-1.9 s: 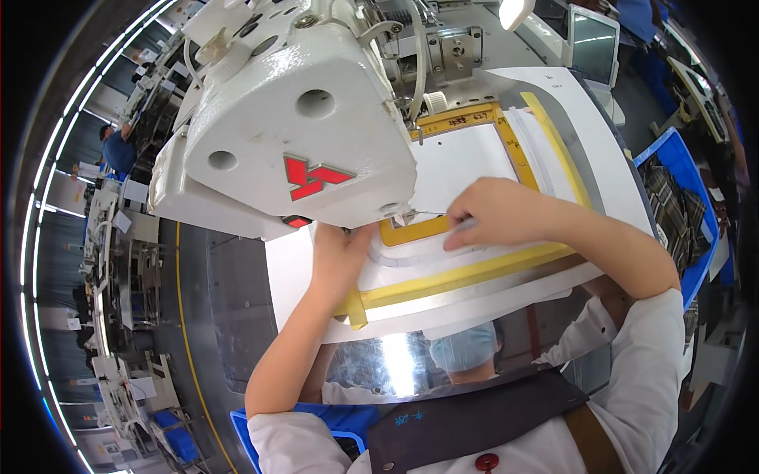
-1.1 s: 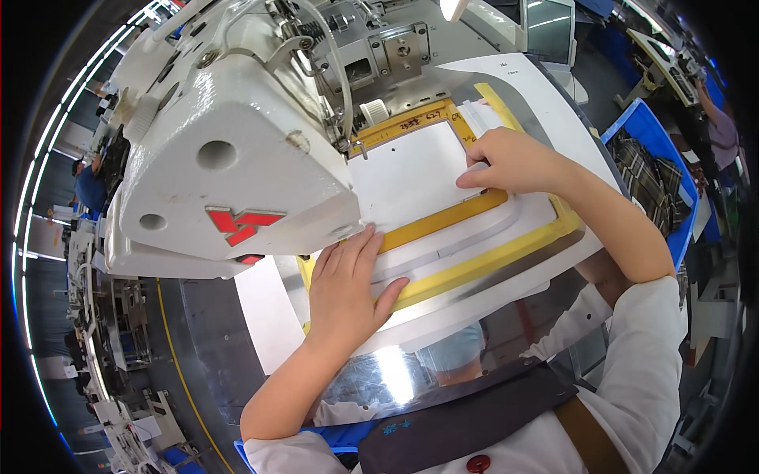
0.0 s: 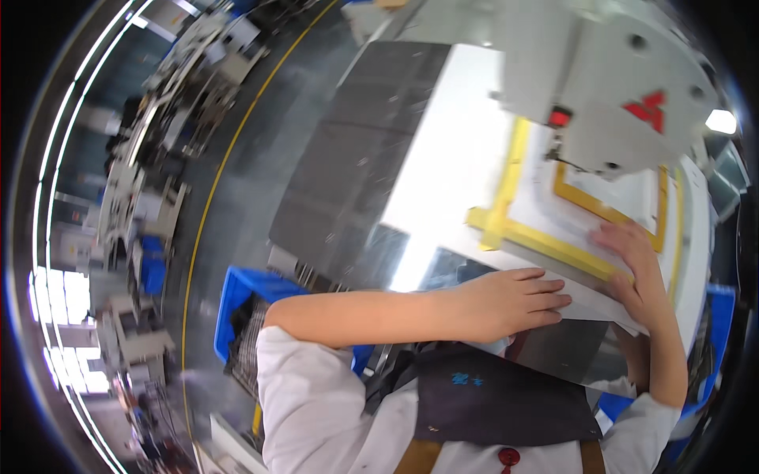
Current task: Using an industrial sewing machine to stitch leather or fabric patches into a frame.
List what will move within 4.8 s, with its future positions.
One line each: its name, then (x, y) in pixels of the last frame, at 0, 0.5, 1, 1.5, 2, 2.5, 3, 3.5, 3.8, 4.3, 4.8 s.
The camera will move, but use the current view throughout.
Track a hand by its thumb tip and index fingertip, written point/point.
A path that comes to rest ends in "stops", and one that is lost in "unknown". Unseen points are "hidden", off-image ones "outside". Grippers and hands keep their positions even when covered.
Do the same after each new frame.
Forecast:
plaid fabric panel: hidden (325, 278) (327, 268) (298, 232) (416, 210) (437, 199) (522, 218) (581, 238) (593, 199) (614, 195) (614, 195)
white backing strip: (584, 303) (544, 325) stops
left hand: (525, 329)/(554, 311) (361, 278)/(357, 268) (331, 263)/(333, 262) (303, 212)/(307, 202) (462, 154)/(464, 129) (480, 136)/(475, 116) (484, 135)/(490, 115) (496, 140)/(506, 127) (495, 119)/(504, 106) (500, 248)/(524, 224) (511, 271)/(538, 223)
right hand: (603, 274)/(597, 243) (598, 301)/(589, 278) (590, 330)/(584, 299) (563, 365)/(550, 331) (558, 268)/(539, 243) (500, 231)/(486, 212) (584, 271)/(581, 248) (659, 225)/(659, 218) (651, 165)/(653, 162) (623, 300)/(632, 286) (604, 308)/(622, 280)

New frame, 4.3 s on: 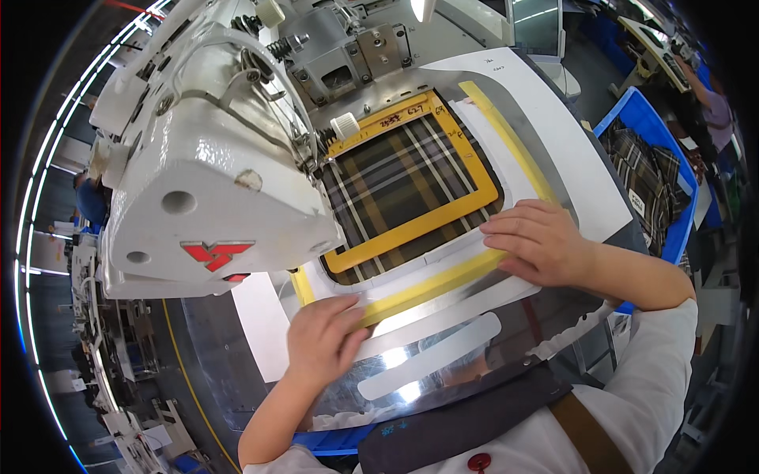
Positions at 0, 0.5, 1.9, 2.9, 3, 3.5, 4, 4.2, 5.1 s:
plaid patch with white label: hidden hidden (625, 174) (391, 196) (389, 197) (403, 209) stops
left hand: (357, 320)/(354, 291) (383, 324)/(364, 279) (353, 317)/(343, 287) (325, 215)/(316, 181) (332, 212)/(326, 186) (327, 224)/(327, 204) (326, 215)/(327, 193) (328, 208)/(330, 184) (326, 209)/(326, 182)
right hand: (500, 252)/(497, 234) (491, 272)/(484, 237) (645, 167)/(644, 163) (373, 155)/(379, 148) (370, 186)/(370, 172) (384, 267)/(362, 252) (388, 265)/(365, 250) (387, 259)/(366, 245) (387, 261)/(371, 248)

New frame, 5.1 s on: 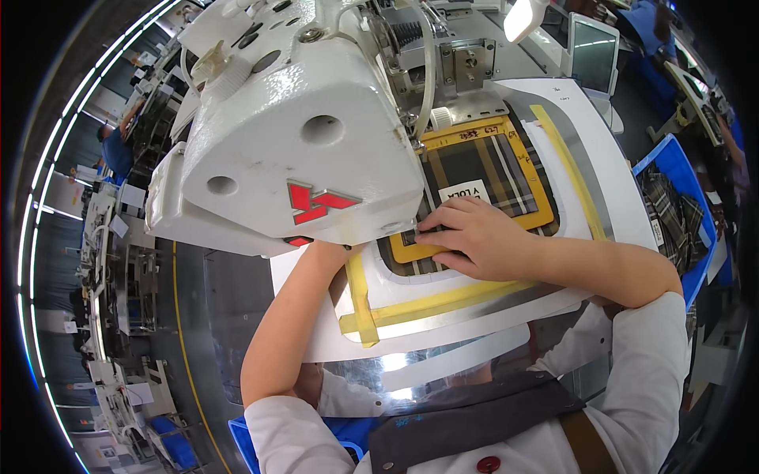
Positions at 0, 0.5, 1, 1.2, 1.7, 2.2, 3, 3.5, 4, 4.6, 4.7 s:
left hand: (383, 198)/(387, 171) (370, 214)/(372, 200) (359, 217)/(354, 197) (392, 244)/(393, 216) (420, 235)/(422, 201) (415, 236)/(420, 204) (438, 232)/(433, 199) (470, 223)/(465, 188) (474, 223)/(467, 186) (484, 233)/(480, 205) (482, 249)/(485, 224)
right hand: (439, 258)/(425, 243) (423, 213)/(413, 191) (445, 217)/(432, 190) (506, 196)/(499, 165) (515, 186)/(505, 159) (511, 188)/(505, 162) (503, 205)/(499, 173) (498, 212)/(490, 180) (489, 215)/(479, 187) (512, 244)/(504, 229) (512, 244)/(503, 229)

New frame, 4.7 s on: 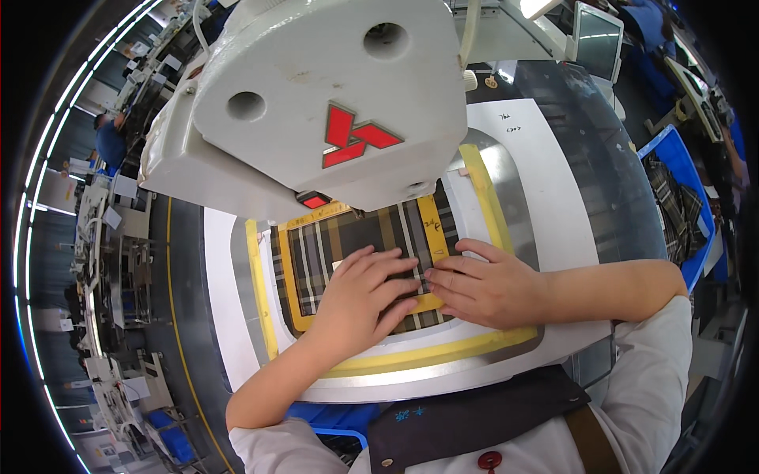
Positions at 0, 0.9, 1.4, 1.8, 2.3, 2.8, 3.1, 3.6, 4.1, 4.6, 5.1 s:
plaid fabric panel: (365, 278) (365, 278) (365, 278) (365, 278) (365, 278) (365, 278) (365, 278) (365, 278) (198, 326) hidden hidden
plaid patch with white label: (353, 246) (353, 246) (353, 246) (353, 246) (353, 246) (353, 246) (353, 246) (353, 246) (197, 319) hidden hidden
white backing strip: hidden hidden (449, 335) (449, 335) (449, 335) (447, 348) (447, 363) (454, 395) (465, 378) (429, 388) (401, 370)
left hand: (410, 307)/(415, 279) (416, 303)/(416, 267) (410, 261)/(403, 230) (405, 253)/(388, 220) (455, 368)/(469, 309) (436, 358)/(455, 340) (418, 381)/(433, 363) (419, 376)/(438, 350) (180, 384)/(172, 363) (216, 442)/(208, 432) (378, 372)/(385, 357)
right hand: (448, 307)/(438, 288) (448, 279)/(433, 264) (442, 221)/(441, 213) (441, 204)/(441, 196) (447, 224)/(445, 211) (453, 216)/(449, 206) (475, 219)/(474, 212) (501, 258)/(497, 254) (515, 390)/(524, 371) (478, 399)/(479, 393) (469, 391)/(455, 373)

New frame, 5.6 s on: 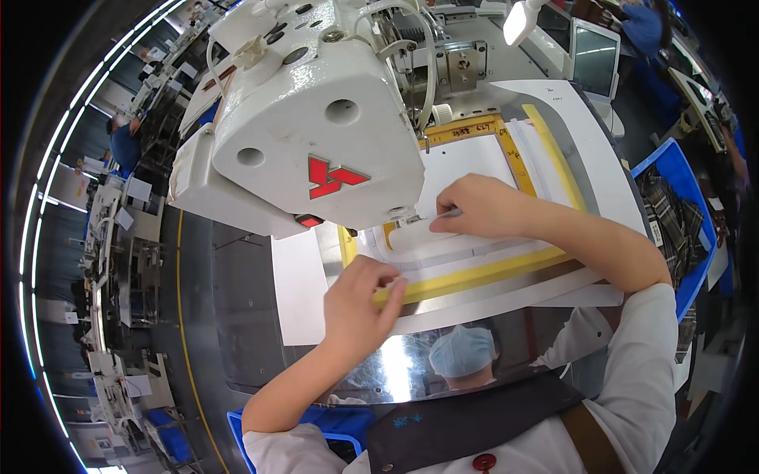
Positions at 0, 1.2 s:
white backing strip: (415, 237) (457, 204)
left hand: (401, 280)/(390, 258) (456, 293)/(457, 264)
right hand: (432, 229)/(445, 219) (511, 207)/(515, 193)

